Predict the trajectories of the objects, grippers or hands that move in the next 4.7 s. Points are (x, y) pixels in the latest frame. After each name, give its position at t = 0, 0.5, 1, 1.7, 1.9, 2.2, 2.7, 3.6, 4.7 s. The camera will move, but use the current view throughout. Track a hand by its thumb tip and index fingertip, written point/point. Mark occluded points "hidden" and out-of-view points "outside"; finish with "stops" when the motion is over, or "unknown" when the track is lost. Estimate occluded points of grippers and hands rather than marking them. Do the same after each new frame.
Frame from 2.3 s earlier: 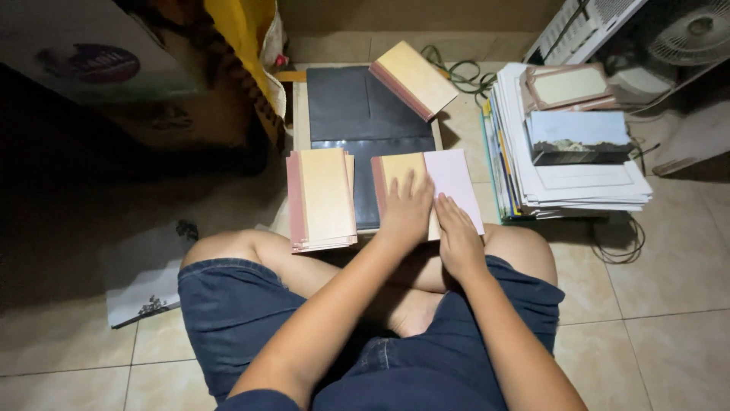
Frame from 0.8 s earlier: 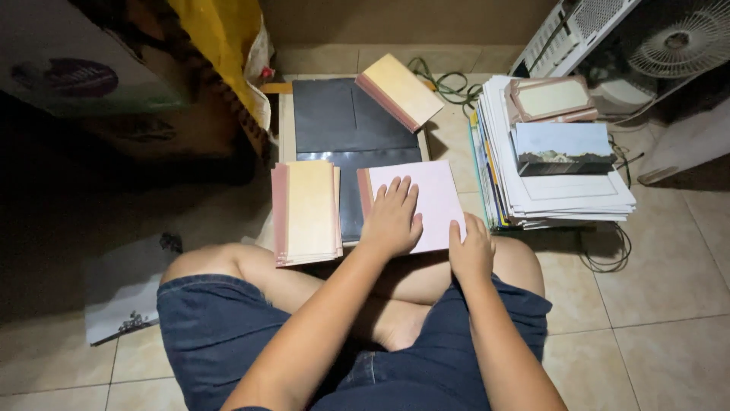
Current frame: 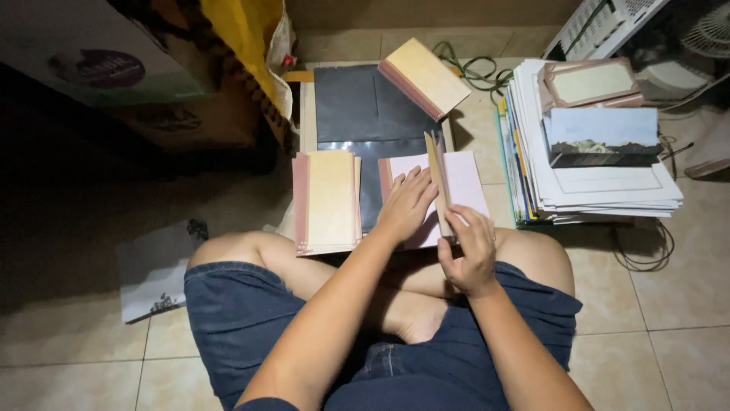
yellow and pink card with maroon border: (435, 195) (427, 194) (430, 200) (415, 205) (403, 203) (401, 204) (397, 208) stops
left hand: (434, 185)/(435, 174) (435, 188)/(432, 177) (427, 183)/(433, 176) (426, 189)/(419, 162) (425, 195)/(428, 173) (426, 198)/(430, 173) (422, 188)/(420, 162) stops
right hand: (437, 237)/(444, 212) (438, 239)/(437, 220) (433, 230)/(436, 208) (433, 231)/(433, 209) (442, 232)/(430, 208) (444, 218)/(432, 190) (441, 213)/(431, 184) (430, 189)/(425, 159) (439, 221)/(429, 194)

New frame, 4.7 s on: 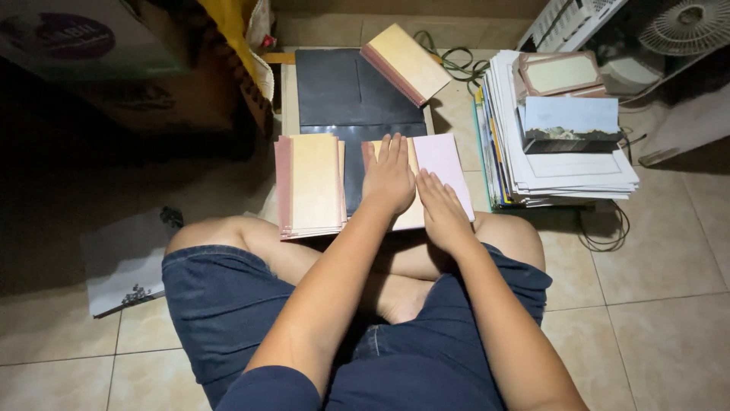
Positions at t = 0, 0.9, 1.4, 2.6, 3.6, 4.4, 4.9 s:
left hand: (406, 167)/(402, 142) (415, 171)/(411, 145) (414, 181)/(412, 157) (412, 179)/(405, 152) (410, 174)/(403, 148) (412, 177)/(405, 150) (409, 166)/(401, 139)
right hand: (427, 201)/(417, 175) (425, 193)/(422, 169) (424, 196)/(420, 170) (430, 200)/(419, 174) (429, 208)/(422, 182) (427, 181)/(413, 156) (432, 215)/(419, 187)

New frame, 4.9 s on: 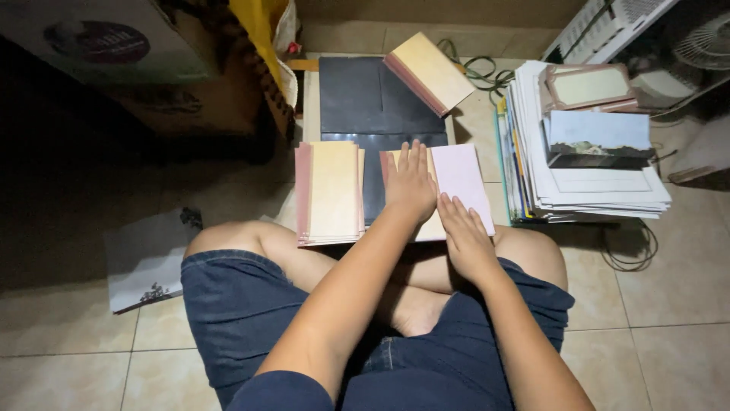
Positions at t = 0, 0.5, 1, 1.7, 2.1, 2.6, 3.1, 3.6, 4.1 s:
yellow and pink card with maroon border: (409, 193) (408, 193) (407, 191) (407, 188) (403, 184) (408, 201) (328, 184) stops
yellow and pink card with maroon border: hidden hidden hidden hidden hidden (441, 187) (441, 187) (450, 193) (456, 189)
left hand: (428, 176)/(421, 148) (425, 183)/(420, 155) (424, 181)/(421, 154) (425, 182)/(422, 155) (425, 177)/(419, 150) (425, 264)/(439, 220) (334, 232)/(349, 201) (423, 199)/(416, 174) (443, 192)/(443, 189)
right hand: (450, 228)/(438, 199) (442, 203)/(436, 176) (436, 168)/(428, 145) (438, 168)/(429, 144) (443, 197)/(434, 173) (451, 181)/(440, 164) (476, 202)/(491, 184) (483, 200)/(488, 193) (481, 208)/(495, 195)

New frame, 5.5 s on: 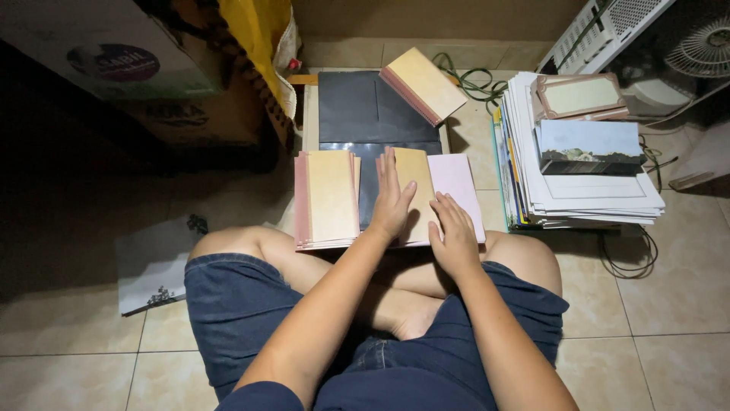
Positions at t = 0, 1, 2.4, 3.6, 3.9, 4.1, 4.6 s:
yellow and pink card with maroon border: (411, 194) (400, 201) stops
left hand: (412, 183)/(392, 151) (422, 198)/(421, 173) (418, 199)/(413, 171) (419, 190)/(420, 165) (419, 191)/(417, 166) stops
right hand: (432, 223)/(431, 202) (440, 221)/(430, 192) (431, 207)/(423, 184) (435, 215)/(424, 191) (436, 206)/(424, 184) (430, 188)/(418, 164) (436, 207)/(424, 185)

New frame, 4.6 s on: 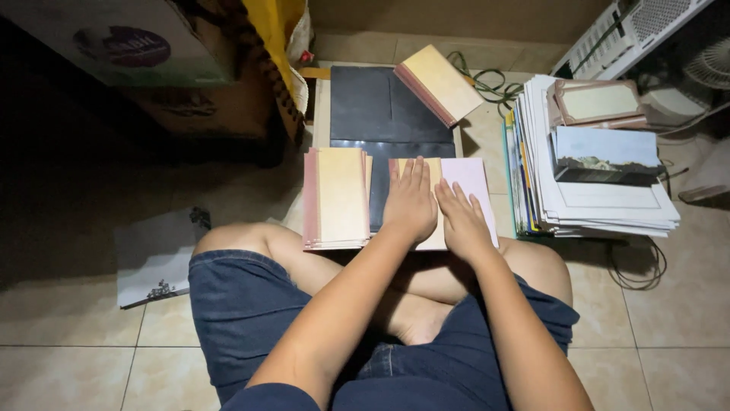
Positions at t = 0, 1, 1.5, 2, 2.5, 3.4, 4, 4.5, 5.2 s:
yellow and pink card with maroon border: (416, 203) (416, 202) (412, 203) (414, 204) (415, 202) (412, 222) (335, 193) stops
yellow and pink card with maroon border: hidden hidden hidden hidden hidden (444, 202) (444, 202) (444, 202) (460, 201)
left hand: (429, 195)/(425, 166) (440, 188)/(437, 159) (434, 197)/(435, 171) (431, 197)/(429, 169) (430, 195)/(427, 166) (424, 283)/(444, 235) (361, 242)/(361, 207) (435, 209)/(419, 181) (454, 198)/(450, 186)
right hand: (449, 210)/(437, 186) (450, 219)/(447, 193) (449, 233)/(445, 205) (444, 192)/(434, 166) (447, 199)/(437, 174) (458, 229)/(452, 207) (456, 227)/(452, 209) (484, 217)/(494, 205) (458, 229)/(465, 208)

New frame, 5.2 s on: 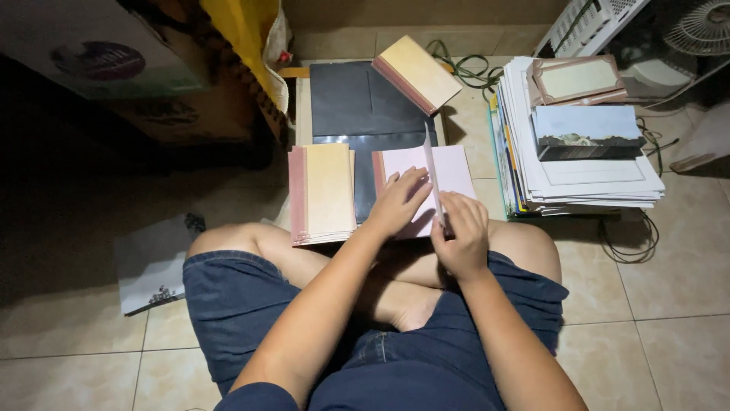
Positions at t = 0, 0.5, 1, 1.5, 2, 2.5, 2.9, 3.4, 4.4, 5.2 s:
yellow and pink card with maroon border: (432, 188) (426, 186) (408, 187) (400, 191) (394, 190) stops
left hand: (429, 187)/(427, 175) (423, 184)/(422, 177) (403, 183)/(386, 148) (411, 196)/(411, 176) (413, 191)/(412, 164) (413, 191)/(409, 163) (413, 190)/(408, 162) (408, 190)/(407, 162) (410, 188)/(409, 160) (408, 187)/(402, 160)
right hand: (434, 217)/(438, 195) (421, 221)/(430, 199) (424, 216)/(428, 189) (424, 221)/(420, 202) (435, 222)/(422, 192) (418, 188)/(417, 161) (431, 212)/(419, 186) (425, 190)/(418, 165) (430, 204)/(417, 179) (427, 193)/(416, 169)

